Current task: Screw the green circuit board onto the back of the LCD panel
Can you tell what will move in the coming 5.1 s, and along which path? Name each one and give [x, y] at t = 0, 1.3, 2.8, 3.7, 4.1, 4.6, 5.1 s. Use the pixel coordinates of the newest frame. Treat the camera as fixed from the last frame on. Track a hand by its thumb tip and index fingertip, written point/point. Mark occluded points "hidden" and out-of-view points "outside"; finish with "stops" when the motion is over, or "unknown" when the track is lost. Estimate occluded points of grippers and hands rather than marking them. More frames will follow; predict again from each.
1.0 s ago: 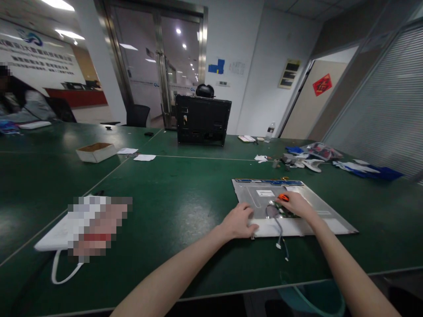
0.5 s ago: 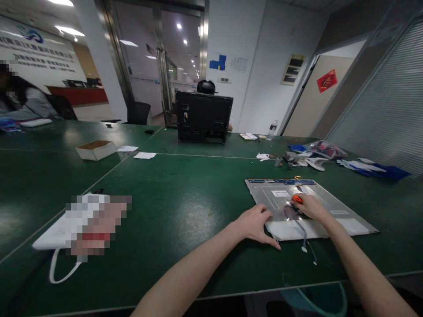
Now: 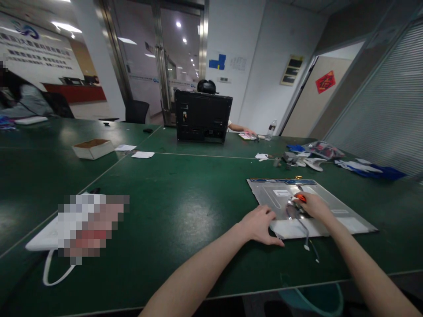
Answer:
silver LCD panel: [304, 206] [310, 203] [345, 197] [266, 224] [232, 234] [207, 236] [196, 235]
green circuit board: [302, 211] hidden [200, 237] stops
orange-handled screwdriver: [301, 198] [302, 203] [327, 206] [209, 269] [149, 306] [236, 265] [249, 265]
left hand: [286, 250]/[278, 220] [288, 241]/[277, 214] [257, 292]/[252, 252] [226, 222]/[225, 209] [208, 214]/[211, 205] [188, 215]/[193, 204] [177, 212]/[183, 201]
right hand: [296, 200]/[297, 199] [293, 204]/[299, 207] [322, 206]/[329, 215] [208, 266]/[212, 243] outside/[160, 258] [229, 259]/[231, 239] [240, 259]/[241, 240]

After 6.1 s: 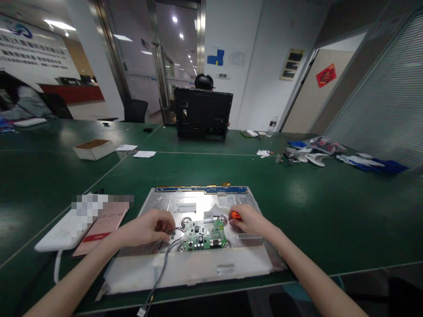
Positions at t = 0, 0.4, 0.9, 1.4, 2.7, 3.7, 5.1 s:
green circuit board: [204, 235] [204, 235] [204, 235] [204, 235] [202, 214] [204, 234] [216, 229]
orange-handled screwdriver: [236, 216] [236, 214] [218, 203] [191, 203] [228, 216] [231, 229] [238, 199]
left hand: [171, 238]/[171, 234] [177, 235]/[174, 240] [194, 214]/[195, 214] [186, 208]/[186, 208] [183, 210]/[185, 204] [184, 212]/[184, 205] [187, 217]/[192, 196]
right hand: [232, 221]/[230, 221] [234, 219]/[234, 221] [217, 208]/[218, 210] [190, 210]/[189, 208] [225, 218]/[218, 217] [223, 249]/[219, 213] [239, 182]/[225, 185]

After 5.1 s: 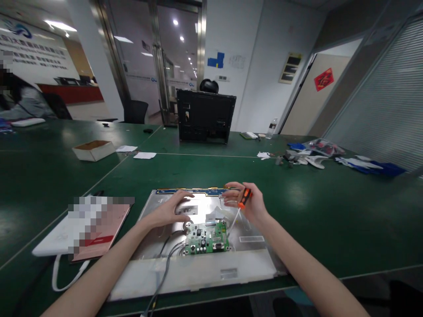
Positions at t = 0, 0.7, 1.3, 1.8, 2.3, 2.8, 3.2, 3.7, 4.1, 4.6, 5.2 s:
orange-handled screwdriver: [243, 202] [226, 193] [224, 196] [226, 197] [225, 199] [222, 198] [222, 184] [220, 185] [220, 189] [219, 189] [208, 183]
left hand: [190, 220]/[195, 198] [203, 214]/[208, 204] [199, 209]/[201, 208] [198, 212]/[200, 213] [200, 214]/[202, 216] [202, 218]/[204, 222] stops
right hand: [243, 185]/[229, 188] [229, 179]/[218, 190] [227, 179]/[216, 191] [230, 178]/[217, 190] [227, 180]/[215, 193] [224, 180]/[217, 192] [224, 180]/[225, 183] [221, 182]/[220, 183] [219, 183]/[222, 180] [219, 185]/[224, 179] [204, 191]/[211, 169]

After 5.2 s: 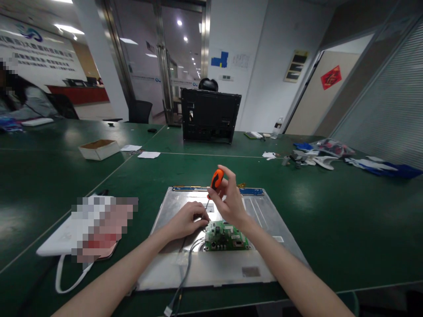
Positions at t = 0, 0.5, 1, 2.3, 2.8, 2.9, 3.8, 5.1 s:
orange-handled screwdriver: [215, 183] [218, 191] [217, 194] [215, 199] [214, 198] [214, 198] [215, 193] [211, 194]
right hand: [211, 192]/[219, 169] [214, 201]/[222, 179] [214, 203]/[220, 182] [212, 207]/[215, 187] [214, 209]/[215, 186] [214, 208]/[216, 186] [213, 205]/[215, 181] [210, 206]/[211, 182]

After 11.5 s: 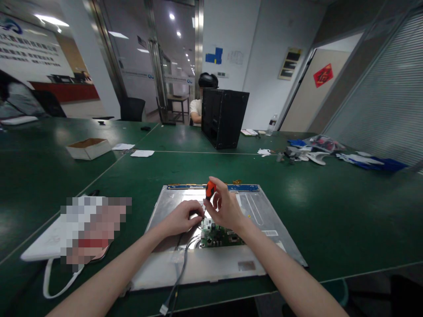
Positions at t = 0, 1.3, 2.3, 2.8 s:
orange-handled screwdriver: [210, 190] [209, 191] [203, 192] [199, 195]
right hand: [208, 203]/[210, 179] [207, 203]/[209, 179] [202, 198]/[199, 187] [186, 201]/[199, 197]

